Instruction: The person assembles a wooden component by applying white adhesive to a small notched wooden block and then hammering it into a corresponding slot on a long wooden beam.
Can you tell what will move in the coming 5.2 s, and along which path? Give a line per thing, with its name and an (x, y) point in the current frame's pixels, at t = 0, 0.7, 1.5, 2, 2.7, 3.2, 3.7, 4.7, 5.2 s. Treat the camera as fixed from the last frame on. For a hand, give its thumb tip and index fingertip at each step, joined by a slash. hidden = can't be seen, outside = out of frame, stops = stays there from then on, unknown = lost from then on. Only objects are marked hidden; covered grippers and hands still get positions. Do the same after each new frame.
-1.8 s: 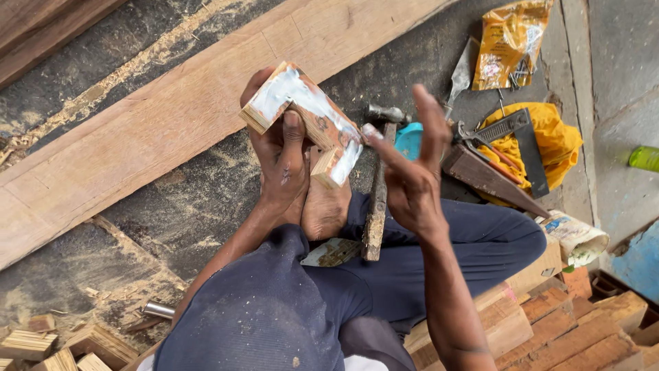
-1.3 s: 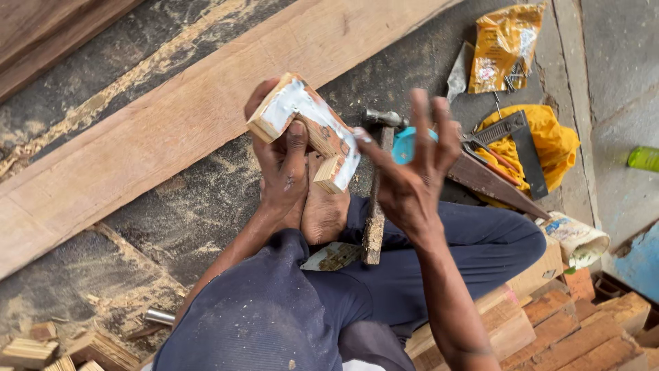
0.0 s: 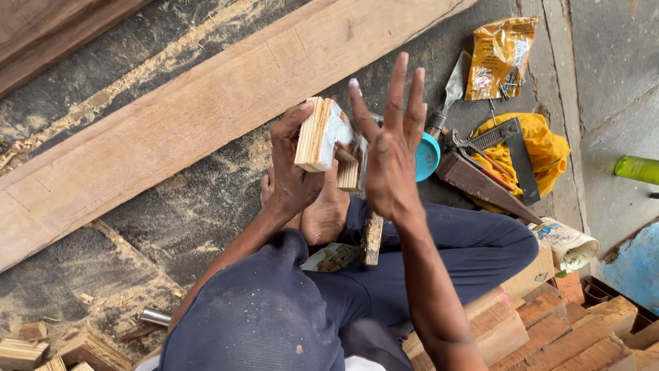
notched plywood block: (332, 140) (333, 137) (328, 132) (316, 130) (136, 163) (279, 116) (306, 92) (298, 83) (295, 81)
left hand: (331, 148)/(305, 112) (323, 143)/(301, 110) (328, 148)/(283, 113) (316, 136)/(275, 116) (120, 158)/(107, 155) (265, 122)/(258, 128) (302, 135)/(277, 128) (283, 132)/(258, 75) (278, 130)/(255, 75)
right hand: (375, 149)/(347, 99) (414, 173)/(346, 140) (376, 169)/(411, 121) (344, 200)/(357, 148) (351, 102)/(367, 61) (308, 126)/(307, 81) (327, 96)/(341, 34) (341, 83)/(303, 22) (336, 84)/(302, 15)

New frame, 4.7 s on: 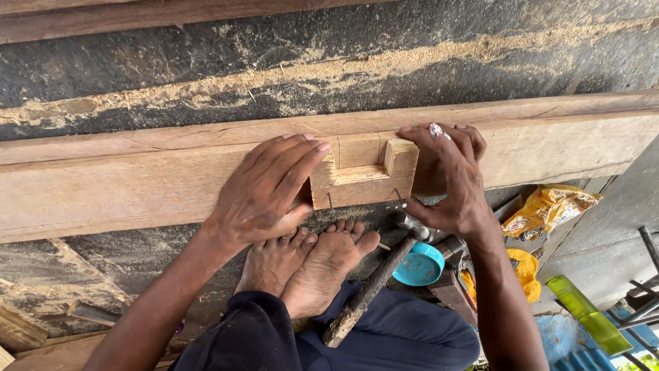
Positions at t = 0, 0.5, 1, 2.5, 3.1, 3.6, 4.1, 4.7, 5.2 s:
notched plywood block: (362, 179) (360, 177) (361, 177) (361, 176) (361, 175) (360, 175) (371, 176) (352, 177) (341, 139)
left hand: (309, 206)/(323, 151) (306, 204)/(318, 148) (306, 200)/(321, 150) (326, 214)/(323, 141) (313, 206)/(325, 144) (327, 216)/(318, 139) (348, 183)/(329, 142) (351, 172)/(369, 120) (338, 151)/(361, 88)
right hand: (405, 197)/(418, 127) (400, 195)/(424, 124) (398, 195)/(424, 123) (402, 193)/(416, 123) (402, 193)/(412, 126) (401, 192)/(415, 120) (406, 193)/(427, 112) (391, 198)/(445, 133) (333, 279)/(378, 265)

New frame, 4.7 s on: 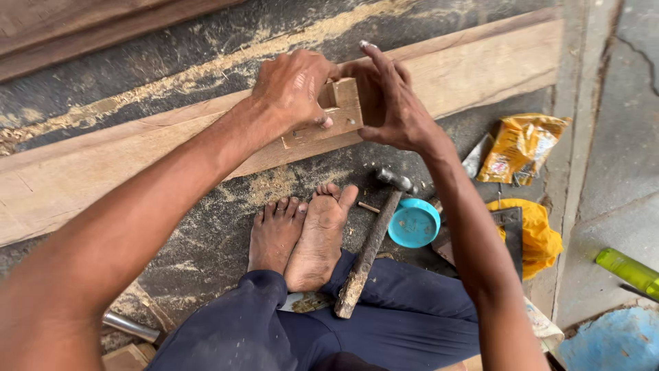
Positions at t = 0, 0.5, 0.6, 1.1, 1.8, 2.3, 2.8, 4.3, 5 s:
notched plywood block: (324, 118) (314, 105) (313, 106) (320, 110) (326, 107) (325, 110) (320, 113) (312, 108) (315, 109)
ball-peen hammer with wooden handle: (373, 241) (373, 241) (361, 238) (402, 194) (376, 173) (383, 169) (366, 175) (418, 253) (365, 157)
left hand: (325, 120)/(327, 75) (314, 112)/(317, 59) (314, 112)/(312, 64) (311, 112)/(304, 91) (311, 111)/(309, 93) (311, 113)/(304, 94) (307, 108)/(301, 92) (304, 113)/(299, 80) (307, 105)/(300, 80)
right hand: (362, 132)/(370, 45) (342, 239)/(379, 215) (353, 239)/(370, 223) (381, 231)/(395, 230) (370, 214)/(385, 215) (373, 208)/(389, 207) (369, 215)/(382, 214) (365, 210)/(378, 209) (350, 192)/(365, 193)

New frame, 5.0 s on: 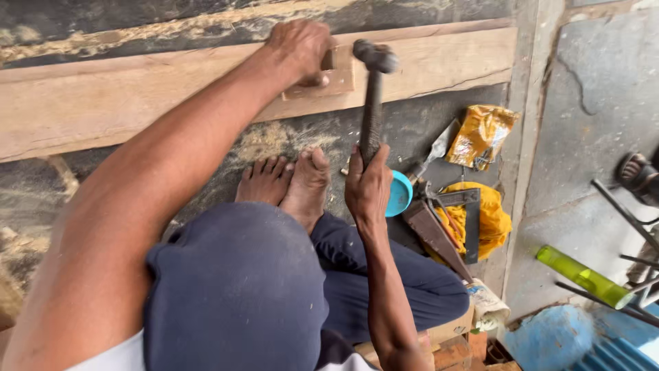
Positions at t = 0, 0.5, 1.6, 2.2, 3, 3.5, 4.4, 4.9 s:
ball-peen hammer with wooden handle: (371, 118) (366, 136) (374, 141) (373, 125) (339, 122) (341, 130) (475, 257) (482, 253)
left hand: (315, 78)/(311, 54) (308, 76)/(300, 32) (291, 112)/(287, 46) (295, 107)/(279, 42) (294, 104)/(277, 43) (295, 104)/(280, 41) (292, 104)/(275, 40) (292, 108)/(278, 47)
right hand: (354, 151)/(367, 155) (354, 162)/(369, 161) (363, 167)/(379, 164) (360, 166)/(372, 168) (337, 158)/(351, 153) (343, 165)/(356, 166) (364, 190)/(368, 193) (361, 186)/(368, 189)

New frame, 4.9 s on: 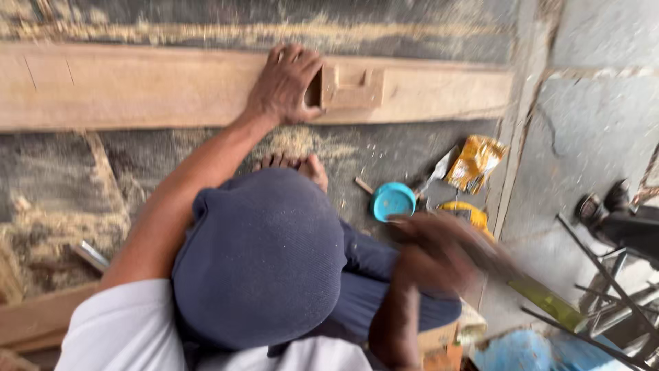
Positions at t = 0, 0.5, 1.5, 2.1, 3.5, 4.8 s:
ball-peen hammer with wooden handle: (489, 263) (431, 222) (363, 143) (347, 209) (385, 225) (385, 225)
left hand: (320, 118)/(318, 61) (321, 121)/(317, 63) (326, 122)/(310, 60) (325, 112)/(309, 50) (386, 194)/(399, 184) (406, 65)/(411, 70)
right hand: (380, 195)/(384, 198) (388, 200)/(392, 198) (350, 183)/(366, 177) (324, 227)/(349, 205) (467, 213)/(474, 210) (401, 198)/(416, 187)

